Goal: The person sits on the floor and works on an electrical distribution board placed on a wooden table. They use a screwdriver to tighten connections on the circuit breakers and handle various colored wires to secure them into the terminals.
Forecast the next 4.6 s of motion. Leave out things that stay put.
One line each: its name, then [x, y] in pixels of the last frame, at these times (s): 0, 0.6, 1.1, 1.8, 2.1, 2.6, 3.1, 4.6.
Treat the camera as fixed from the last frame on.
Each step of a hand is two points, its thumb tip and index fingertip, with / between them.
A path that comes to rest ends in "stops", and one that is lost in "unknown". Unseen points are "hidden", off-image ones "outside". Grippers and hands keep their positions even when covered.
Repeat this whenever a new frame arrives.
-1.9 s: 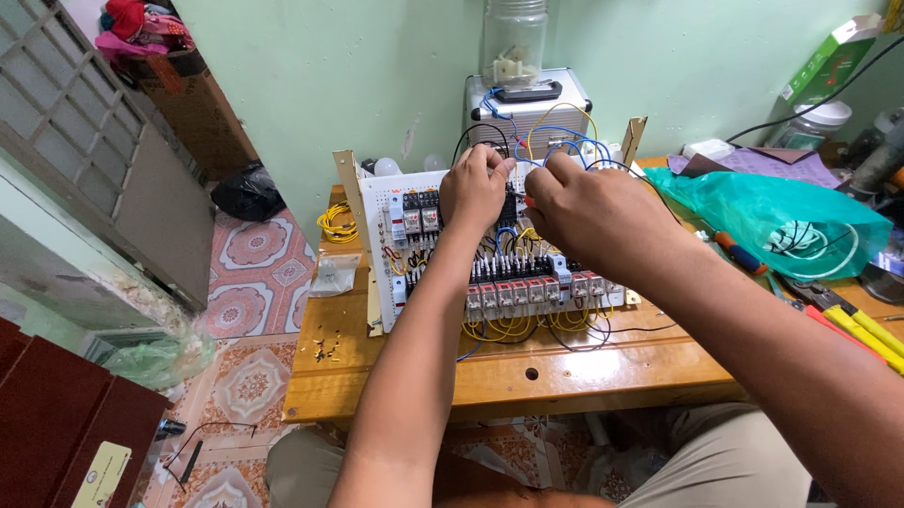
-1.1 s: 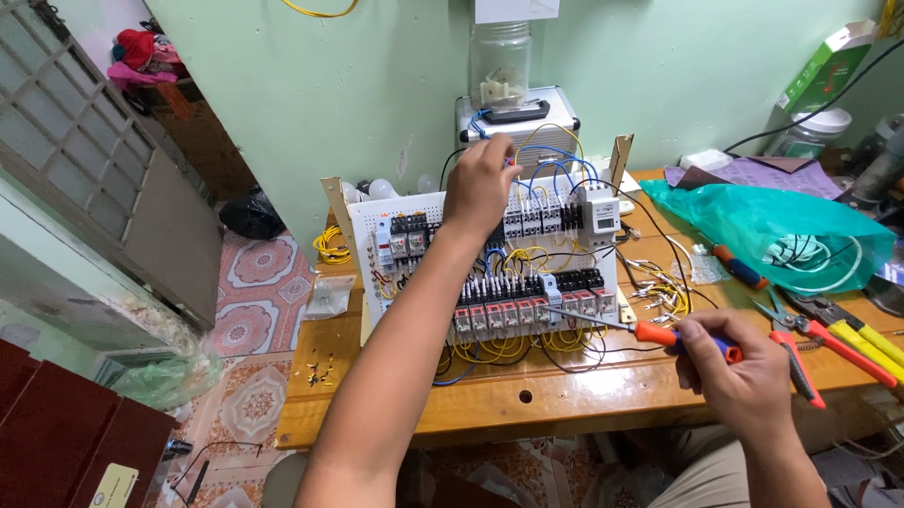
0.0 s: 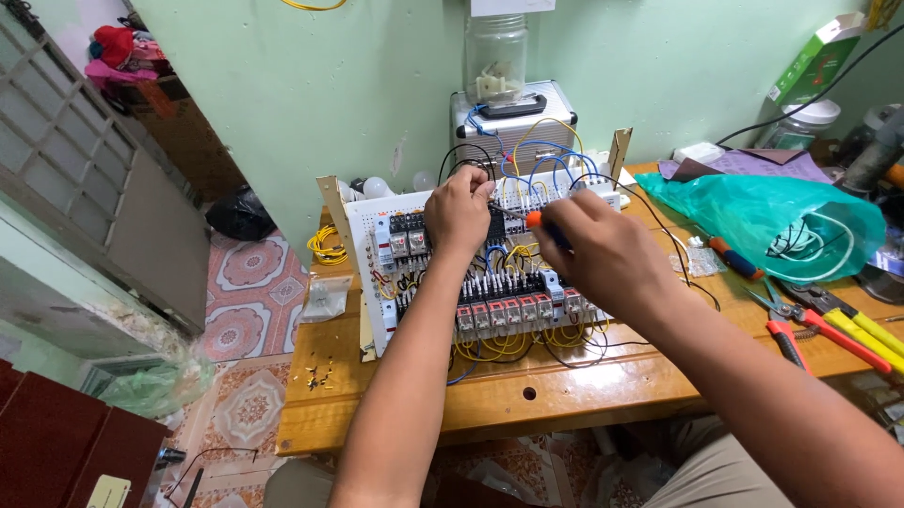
orange and blue screwdriver: [537, 219] [490, 213] [498, 213] hidden hidden hidden [498, 221] [713, 440]
left hand: [488, 181]/[486, 184] [485, 184]/[481, 185] [485, 181]/[481, 176] [484, 176]/[479, 173] [483, 178]/[477, 175] [484, 178]/[478, 175] [484, 178]/[478, 178] [571, 187]/[578, 173]
right hand: [541, 228]/[548, 218] [475, 219]/[497, 198] [506, 238]/[479, 222] [505, 228]/[503, 216] [515, 228]/[510, 215] [502, 225]/[505, 212] [510, 230]/[507, 216] [750, 439]/[729, 428]

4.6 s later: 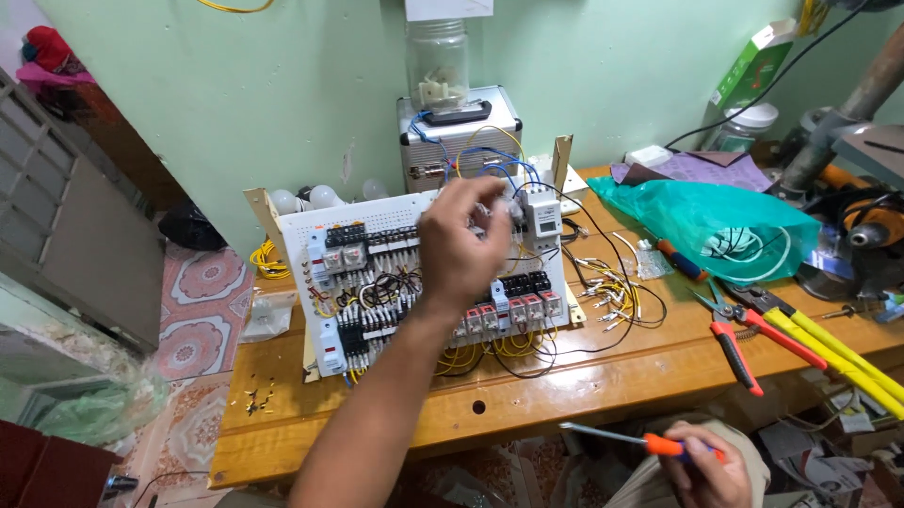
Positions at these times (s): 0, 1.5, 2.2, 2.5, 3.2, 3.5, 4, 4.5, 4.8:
orange and blue screwdriver: [658, 444] [656, 433] [652, 430] [650, 432] [541, 287] [468, 236] [448, 230] hidden hidden
left hand: [496, 200]/[502, 185] [439, 168]/[442, 158] [434, 186]/[434, 185] [431, 191]/[435, 187] [435, 190]/[436, 187] [434, 191]/[436, 186] [433, 190]/[435, 187] [428, 193]/[436, 187] [424, 193]/[434, 185]
right hand: [692, 442]/[673, 431] [691, 437]/[672, 427] [687, 437]/[670, 423] [686, 439]/[669, 424] [545, 296]/[558, 292] [469, 239]/[479, 235] [447, 235]/[454, 228] [419, 227]/[408, 223] [426, 221]/[415, 208]

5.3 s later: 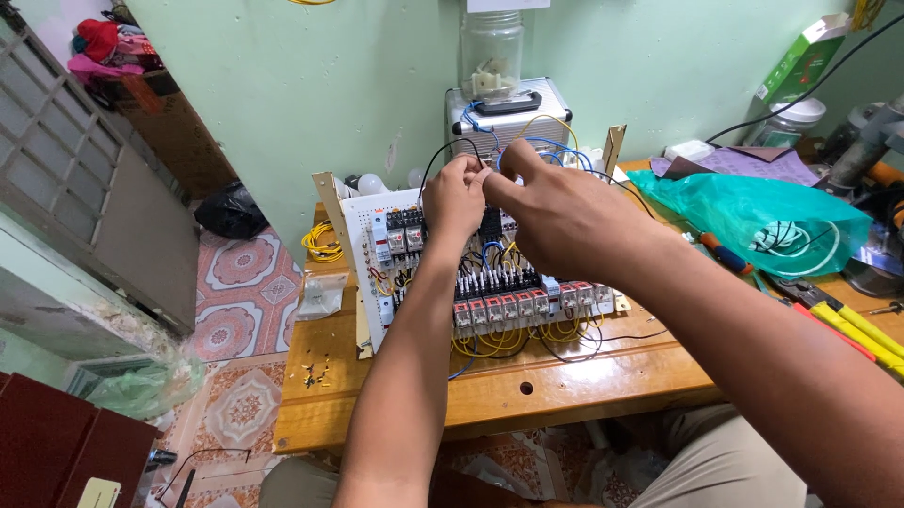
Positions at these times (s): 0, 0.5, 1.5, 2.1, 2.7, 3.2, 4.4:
orange and blue screwdriver: hidden hidden hidden hidden [525, 209] [712, 410] [797, 463]
black wire with white ferrules: [452, 140] [451, 138] [447, 138] [449, 139] [455, 139] [499, 132] [785, 311]
left hand: [485, 168]/[483, 173] [484, 171]/[483, 174] [486, 171]/[483, 172] [485, 171]/[484, 173] [488, 172]/[485, 173] [487, 159]/[494, 149] [711, 305]/[718, 293]
right hand: [524, 213]/[503, 195] [511, 208]/[506, 196] [520, 228]/[506, 202] [517, 207]/[509, 197] [528, 221]/[544, 208] [736, 400]/[732, 406] [835, 459]/[808, 443]

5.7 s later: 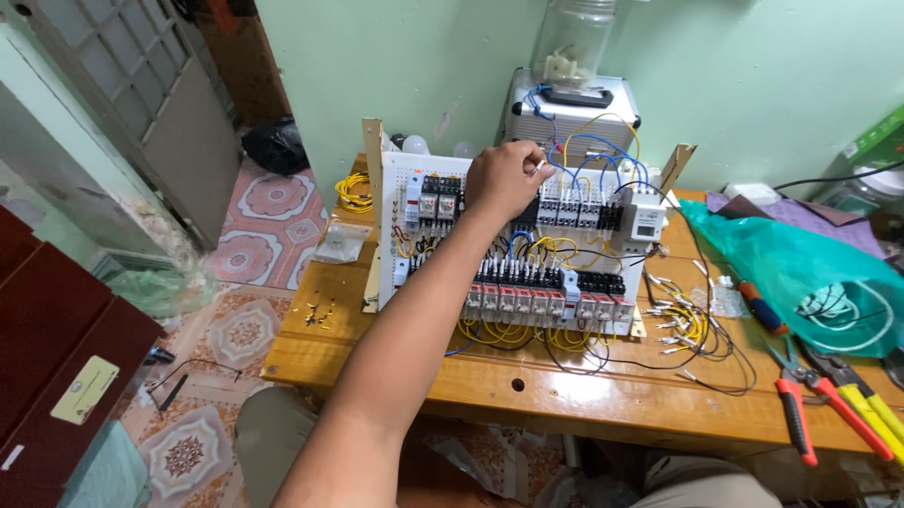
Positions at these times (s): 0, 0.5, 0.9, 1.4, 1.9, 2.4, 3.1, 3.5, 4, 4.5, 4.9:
orange and blue screwdriver: hidden hidden hidden [629, 244] [585, 221] [586, 219] [552, 205] [550, 191] [586, 221] [824, 267] [754, 288]

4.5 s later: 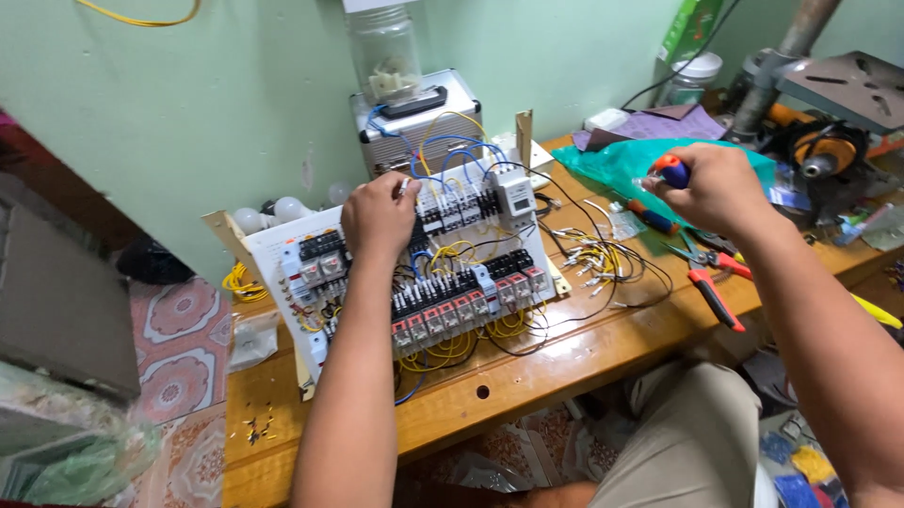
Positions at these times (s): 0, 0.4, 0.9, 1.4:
orange and blue screwdriver: [670, 169] [634, 205] [642, 169] [542, 216]
right hand: [646, 186]/[653, 182] [642, 218]/[642, 213] [628, 183]/[639, 180] [487, 250]/[505, 186]

